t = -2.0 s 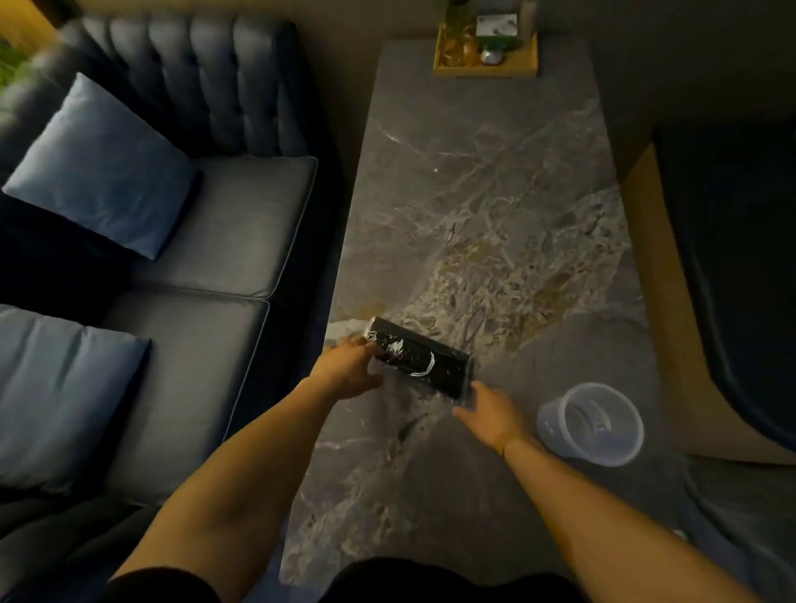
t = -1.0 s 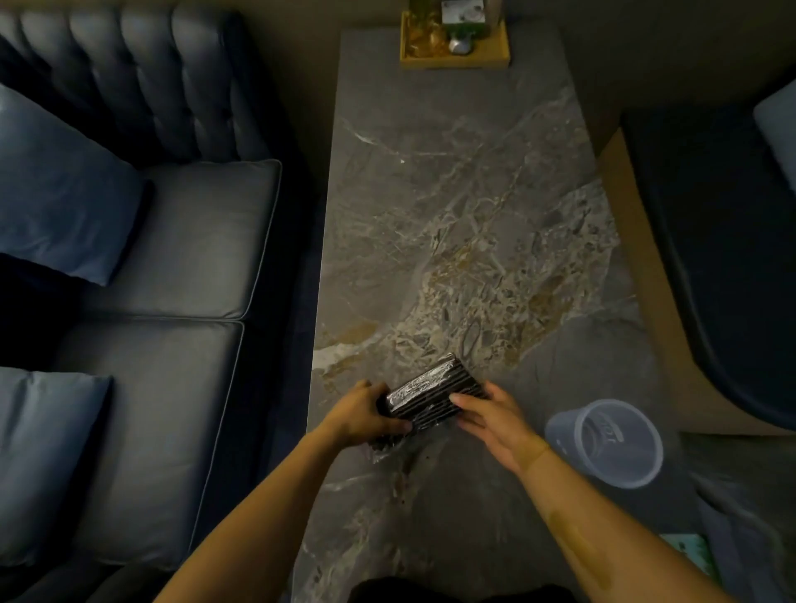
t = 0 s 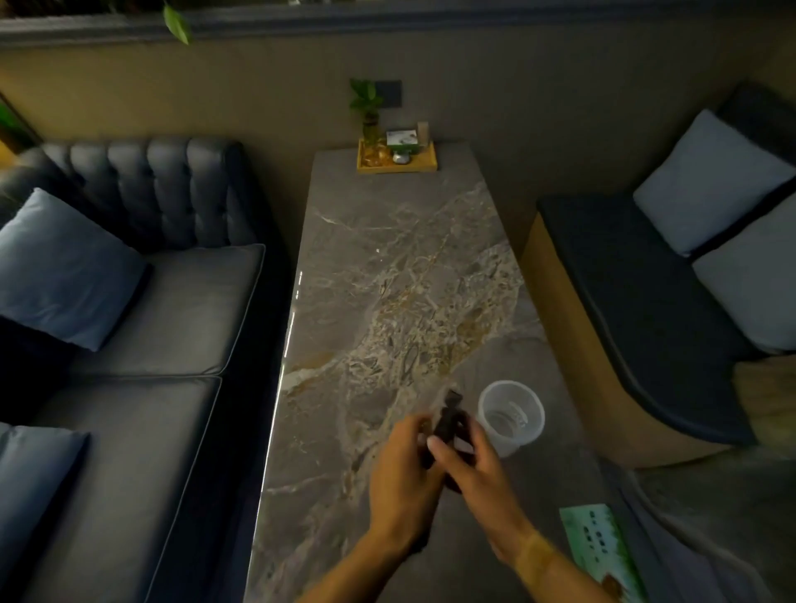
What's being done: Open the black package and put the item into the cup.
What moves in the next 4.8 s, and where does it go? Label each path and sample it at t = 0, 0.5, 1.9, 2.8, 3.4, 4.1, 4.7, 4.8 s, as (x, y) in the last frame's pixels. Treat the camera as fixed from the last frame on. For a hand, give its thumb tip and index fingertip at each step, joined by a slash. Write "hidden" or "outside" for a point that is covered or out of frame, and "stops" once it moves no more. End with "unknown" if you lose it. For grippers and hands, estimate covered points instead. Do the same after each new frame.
bundle of black straws: (445, 441) (552, 524) (509, 505) (477, 492) (487, 493) (474, 409) (425, 380) (414, 369)
clear plastic packaging bag: (445, 441) (552, 517) (499, 477) (471, 464) (491, 462) (485, 383) (430, 341) (424, 333)
left hand: (450, 446)/(443, 420) (497, 474)/(513, 435) (470, 444)/(469, 431) (454, 433)/(449, 427) (452, 428)/(440, 410) (460, 500)/(466, 495) (368, 420)/(376, 415) (360, 405)/(363, 403)
right hand: (427, 445)/(437, 414) (523, 457)/(506, 443) (488, 495)/(503, 412) (492, 452)/(486, 408) (519, 436)/(508, 432) (482, 408)/(498, 407) (452, 305)/(483, 260) (455, 284)/(483, 240)

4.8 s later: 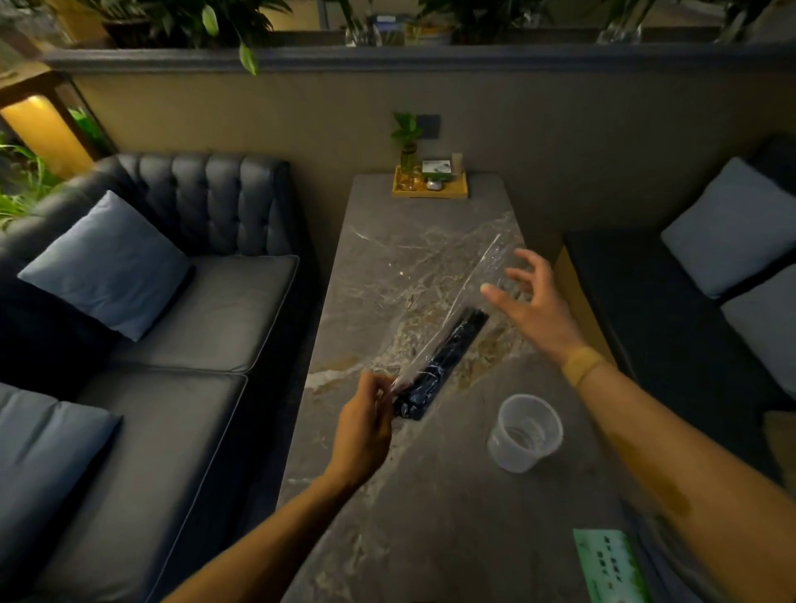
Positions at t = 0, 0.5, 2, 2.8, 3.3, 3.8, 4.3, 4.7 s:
bundle of black straws: (440, 366) (436, 372) (435, 395) (475, 397) (502, 397) (526, 413) (519, 410) (519, 410)
clear plastic packaging bag: (451, 333) (444, 336) (499, 394) (519, 375) (543, 362) (571, 362) (581, 359) (550, 336)
left hand: (388, 394)/(391, 392) (379, 384)/(384, 385) (413, 339)/(410, 329) (471, 309)/(469, 300) (529, 289)/(522, 278) (588, 292)/(576, 278) (594, 283)/(583, 268) (522, 247)/(510, 234)
right hand: (484, 289)/(511, 254) (495, 277)/(508, 283) (580, 395)/(576, 404) (582, 409)/(581, 415) (584, 417)/(583, 424) (586, 431)/(589, 437) (586, 430)/(583, 436) (577, 404)/(573, 409)

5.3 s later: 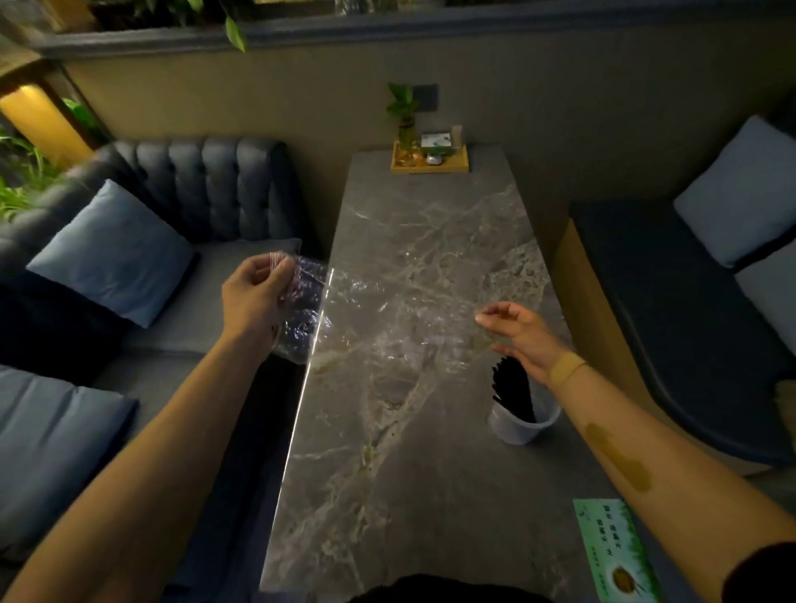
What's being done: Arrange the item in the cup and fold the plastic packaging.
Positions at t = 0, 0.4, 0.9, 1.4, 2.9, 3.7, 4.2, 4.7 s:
clear plastic packaging bag: (379, 317) (345, 377) (372, 462) (372, 465) (385, 453) stops
left hand: (291, 266)/(285, 266) (262, 367)/(260, 373) (290, 495)/(283, 492) (299, 477)/(286, 476) (533, 391)/(496, 334) (534, 360)/(507, 345) (539, 369)/(514, 355) (520, 364)/(511, 364)
right hand: (474, 318)/(481, 314) (426, 334)/(430, 323) (431, 399)/(426, 392) (421, 417)/(426, 387) (509, 414)/(516, 355) (499, 402)/(501, 355) (503, 407)/(506, 362) (504, 408)/(509, 370)

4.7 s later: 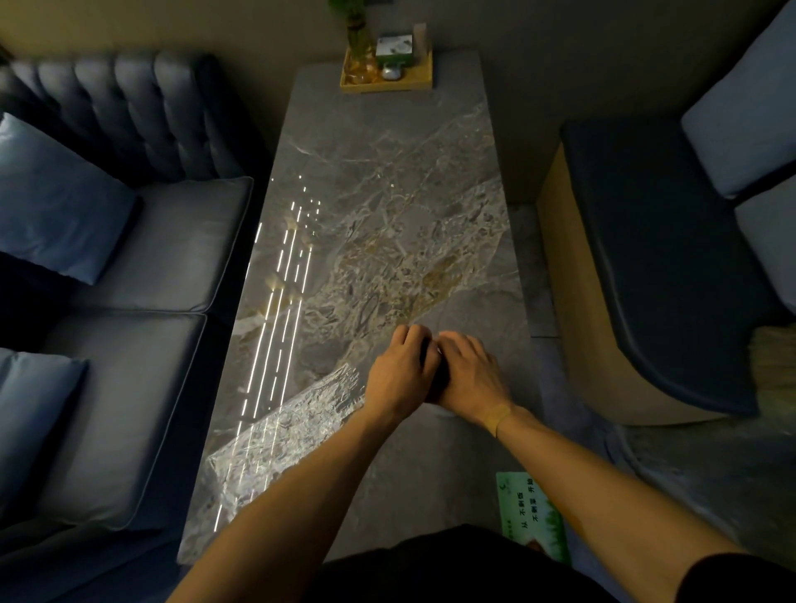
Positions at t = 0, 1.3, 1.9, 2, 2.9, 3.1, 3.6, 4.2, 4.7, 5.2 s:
clear plastic packaging bag: (289, 435) (289, 435) (289, 435) (289, 435) (272, 455) (272, 457) (273, 461) (273, 424) (287, 427) (407, 535)
left hand: (436, 343)/(429, 342) (437, 388)/(415, 334) (339, 444)/(340, 427) (310, 459)/(311, 443) (226, 453)/(233, 429) (238, 450)/(244, 431) (253, 451)/(253, 449) (250, 455)/(243, 454) (274, 415)/(276, 414) (379, 483)/(374, 483)
right hand: (420, 389)/(433, 344) (422, 397)/(439, 333) (498, 442)/(505, 423) (496, 468)/(499, 457) (336, 467)/(359, 472) (330, 462)/(344, 477) (328, 452)/(339, 453) (328, 406)/(332, 402) (349, 437)/(360, 426) (461, 575)/(468, 567)

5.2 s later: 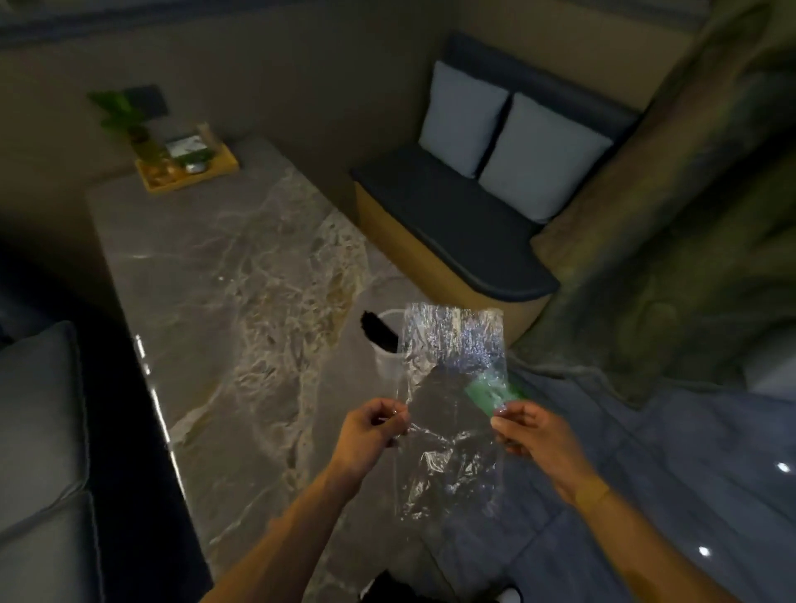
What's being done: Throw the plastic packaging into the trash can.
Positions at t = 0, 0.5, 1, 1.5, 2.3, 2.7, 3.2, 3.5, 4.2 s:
clear plastic packaging bag: (451, 413) (691, 446) outside outside outside outside outside outside outside
left hand: (408, 417)/(406, 417) (604, 428)/(614, 423) (773, 450)/(783, 448) outside outside outside outside outside outside
right hand: (494, 424)/(494, 417) (727, 471)/(725, 470) outside outside outside outside outside outside outside

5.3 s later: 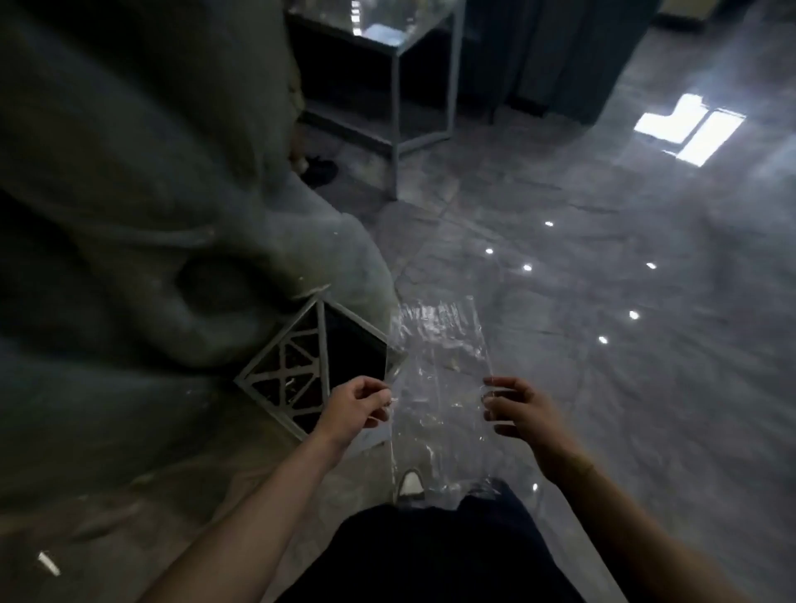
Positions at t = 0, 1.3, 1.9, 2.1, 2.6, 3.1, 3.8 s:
clear plastic packaging bag: (439, 398) (395, 375) (379, 373) (383, 377) (383, 374) (380, 374) (371, 379)
left hand: (384, 395)/(385, 395) (359, 408)/(357, 410) (362, 387)/(358, 387) (378, 401)/(371, 393) (368, 401)/(368, 396) (367, 401)/(363, 394) (370, 405)/(354, 400)
right hand: (483, 396)/(479, 380) (398, 322)/(396, 327) (380, 345)/(387, 346) (379, 352)/(388, 357) (396, 355)/(379, 354) (392, 357)/(379, 355) (390, 357)/(378, 359)

